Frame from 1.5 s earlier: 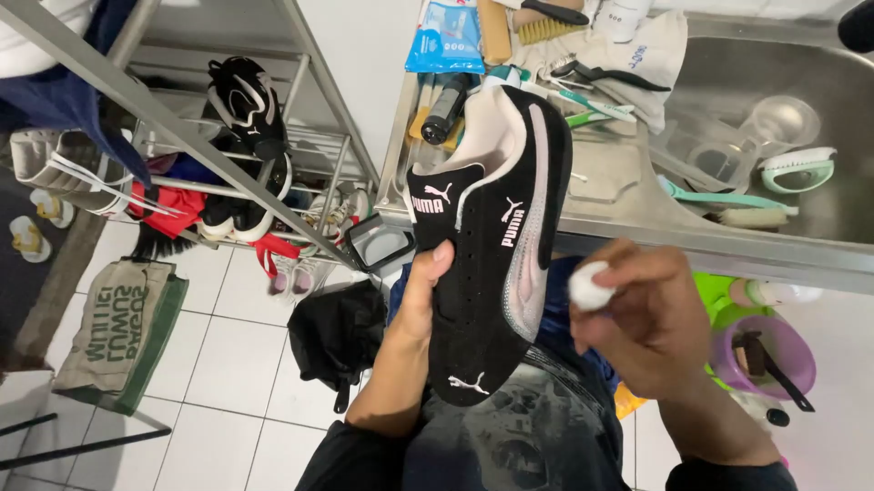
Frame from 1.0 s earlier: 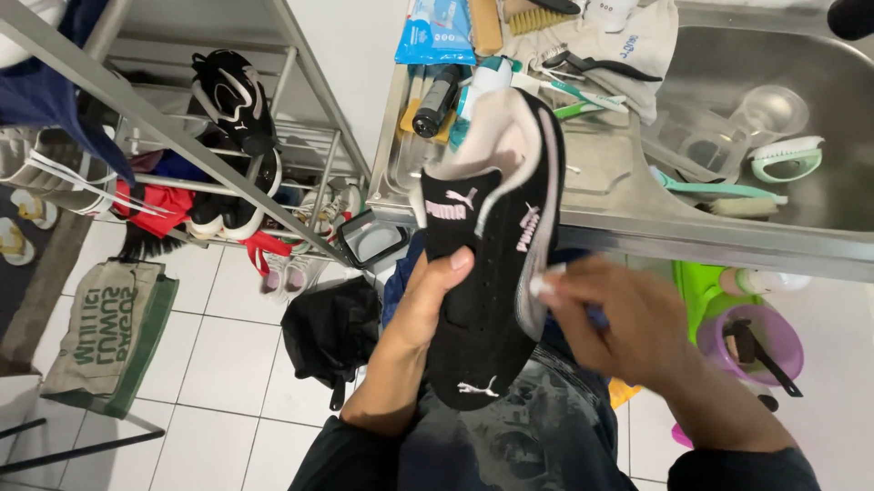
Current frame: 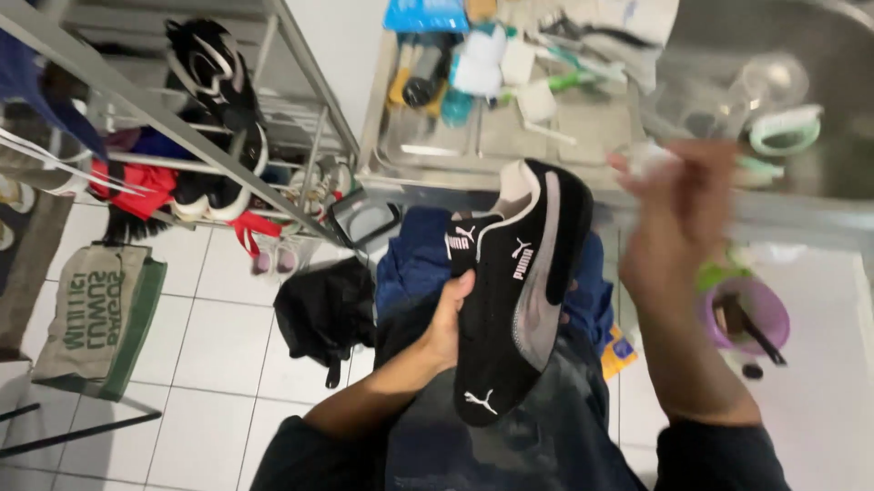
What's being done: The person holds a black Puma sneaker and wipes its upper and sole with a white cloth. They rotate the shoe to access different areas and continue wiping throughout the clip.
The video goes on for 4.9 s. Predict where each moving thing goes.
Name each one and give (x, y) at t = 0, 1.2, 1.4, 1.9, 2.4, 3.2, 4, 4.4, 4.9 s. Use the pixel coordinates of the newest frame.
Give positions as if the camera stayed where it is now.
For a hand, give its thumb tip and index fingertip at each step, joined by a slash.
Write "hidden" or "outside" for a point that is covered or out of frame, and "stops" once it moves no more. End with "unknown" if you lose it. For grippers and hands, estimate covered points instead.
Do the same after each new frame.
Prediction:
black Puma sneaker with pink stripe: (519, 286) (512, 361) (510, 361) (506, 360) (506, 359) (508, 339) (505, 336) (512, 338) (513, 337)
small white wiping cloth: (639, 161) (539, 339) (531, 360) (562, 337) (562, 324) (555, 313) (720, 108) (734, 104) (732, 107)
left hand: (470, 275)/(546, 270) (527, 311)/(534, 207) (527, 308)/(531, 210) (521, 308)/(522, 213) (525, 302)/(529, 217) (526, 292)/(534, 211) (521, 291)/(530, 211) (526, 293)/(534, 213) (528, 293)/(538, 212)
right hand: (660, 162)/(668, 158) (541, 363)/(543, 346) (544, 374)/(528, 352) (574, 338)/(581, 322) (572, 328)/(562, 315) (564, 315)/(564, 284) (738, 101)/(720, 111) (744, 101)/(727, 112) (735, 111)/(725, 120)

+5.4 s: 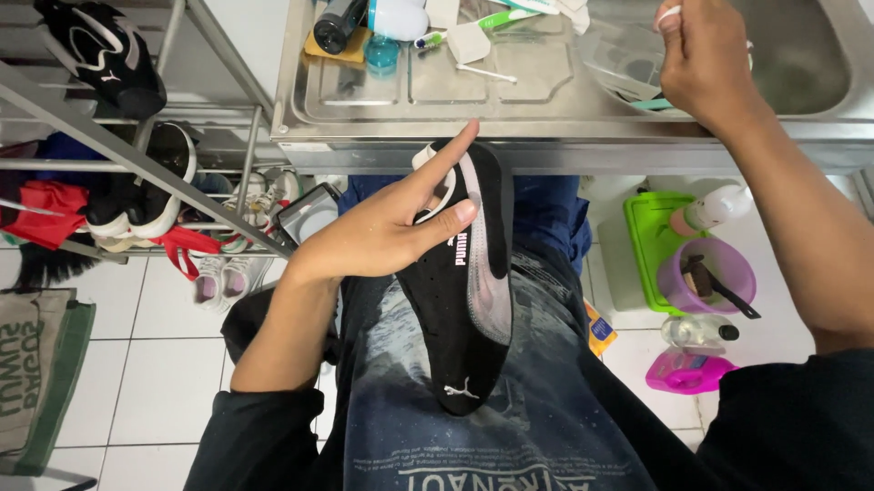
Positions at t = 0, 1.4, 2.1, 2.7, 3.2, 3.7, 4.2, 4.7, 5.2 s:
small white wiping cloth: (668, 15) hidden hidden hidden hidden (520, 239) (500, 283) (475, 281) (469, 284)
left hand: (470, 209)/(471, 120) (462, 200)/(473, 130) (466, 206)/(482, 130) (461, 205)/(478, 131) (463, 204)/(479, 132) (471, 228)/(492, 132) (464, 227)/(479, 137) (459, 230)/(461, 130) (459, 225)/(441, 117)
right hand: (672, 14)/(662, 24) (492, 283)/(499, 310) (483, 284)/(507, 304) (478, 290)/(498, 305) (487, 281)/(503, 285) (546, 234)/(525, 226) (503, 289)/(494, 280) (477, 292)/(487, 288) (477, 296)/(476, 297)

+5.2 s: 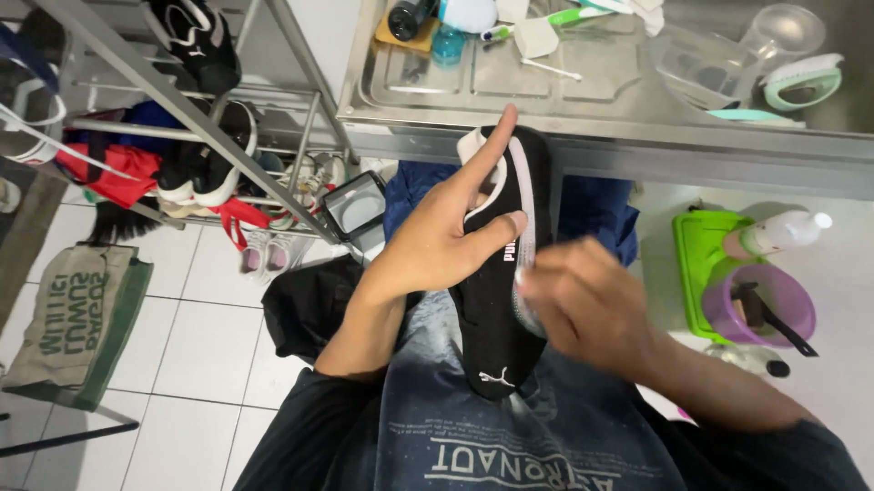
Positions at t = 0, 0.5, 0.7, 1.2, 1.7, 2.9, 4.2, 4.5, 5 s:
black Puma sneaker with pink stripe: (504, 266) (503, 265) (510, 265) (508, 260) (513, 258) (533, 224) (533, 232) stops
small white wiping cloth: (522, 276) (528, 307) (524, 264) (521, 272) (528, 272) (547, 206) (547, 211) (544, 233) (549, 264)
left hand: (517, 217)/(512, 110) (520, 210)/(511, 108) (526, 210)/(524, 104) (529, 210)/(523, 97) (534, 198)/(527, 92) (545, 172)/(558, 75) (546, 186)/(559, 92) (541, 187)/(553, 95) (543, 187)/(556, 101)
right hand: (529, 287)/(528, 289) (548, 306)/(541, 322) (526, 257)/(535, 268) (536, 274)/(541, 291) (562, 265)/(539, 290) (561, 214)/(550, 201) (564, 216)/(553, 203) (564, 236)/(547, 228) (566, 277)/(554, 269)

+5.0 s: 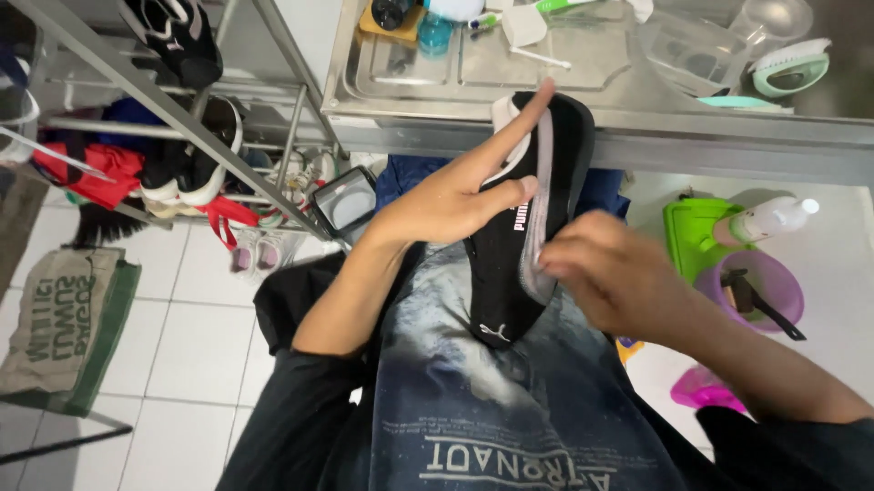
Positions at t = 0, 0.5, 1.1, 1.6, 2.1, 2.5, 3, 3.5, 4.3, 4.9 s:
small white wiping cloth: (541, 258) (534, 215) (565, 204) (530, 242) (556, 197) (528, 235) (550, 204) (524, 243) (527, 219) (576, 225)
left hand: (534, 180)/(547, 90) (527, 174)/(533, 77) (532, 173)/(536, 75) (529, 179)/(535, 83) (533, 176)/(538, 71) (522, 182)/(525, 80) (522, 175)/(518, 74) (526, 180)/(524, 79) (523, 163)/(508, 60) (519, 157)/(502, 57)
right hand: (559, 271)/(546, 262) (545, 219)/(536, 210) (571, 202)/(561, 197) (541, 241)/(532, 231) (559, 192)/(554, 193) (540, 236)/(531, 232) (545, 206)/(547, 191) (538, 244)/(529, 241) (535, 214)/(528, 213) (589, 216)/(572, 220)

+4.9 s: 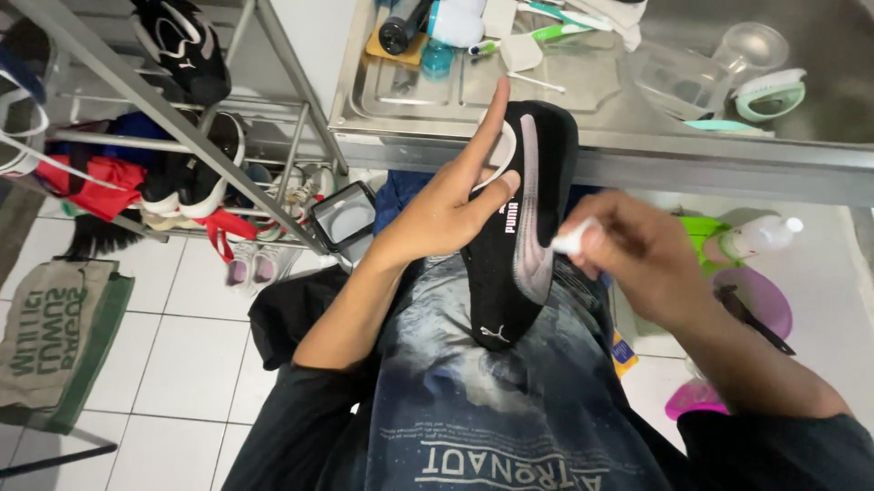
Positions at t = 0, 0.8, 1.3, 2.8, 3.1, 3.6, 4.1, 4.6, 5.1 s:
small white wiping cloth: (571, 240) (532, 217) (526, 241) (544, 211) (521, 234) (541, 271) (521, 235) (535, 287) (517, 238)
right hand: (583, 231)/(567, 235) (537, 221)/(537, 210) (555, 240)/(530, 241) (563, 200)/(554, 213) (535, 234)/(522, 233) (556, 268)/(546, 272) (531, 233)/(524, 229) (584, 277)/(554, 306) (530, 240)/(521, 241)

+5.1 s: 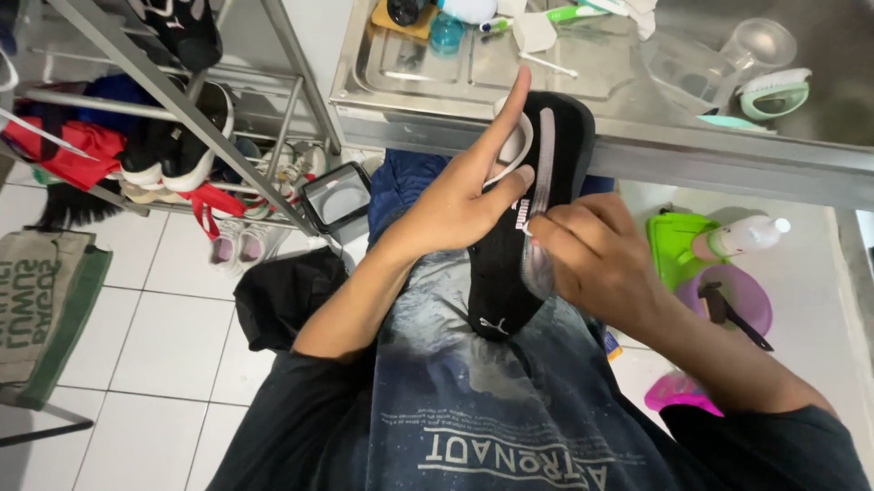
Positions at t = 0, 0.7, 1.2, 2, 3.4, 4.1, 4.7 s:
black Puma sneaker with pink stripe: (523, 218) (527, 199) (511, 198) (521, 210) (522, 210) (527, 213) (532, 212)
small white wiping cloth: (529, 226) (586, 269) (593, 232) (577, 243) (559, 271) (551, 257) (586, 306)
left hand: (528, 170)/(527, 70) (522, 152)/(513, 65) (502, 171)/(500, 161) (507, 217)/(538, 176) (523, 215)/(556, 165) (523, 228)/(555, 174) (524, 227)/(556, 181)
right hand: (542, 229)/(532, 230) (611, 257)/(585, 270) (596, 240)/(593, 217) (579, 250)/(570, 233) (550, 264)/(554, 267) (544, 250)/(548, 246) (585, 303)/(587, 308)

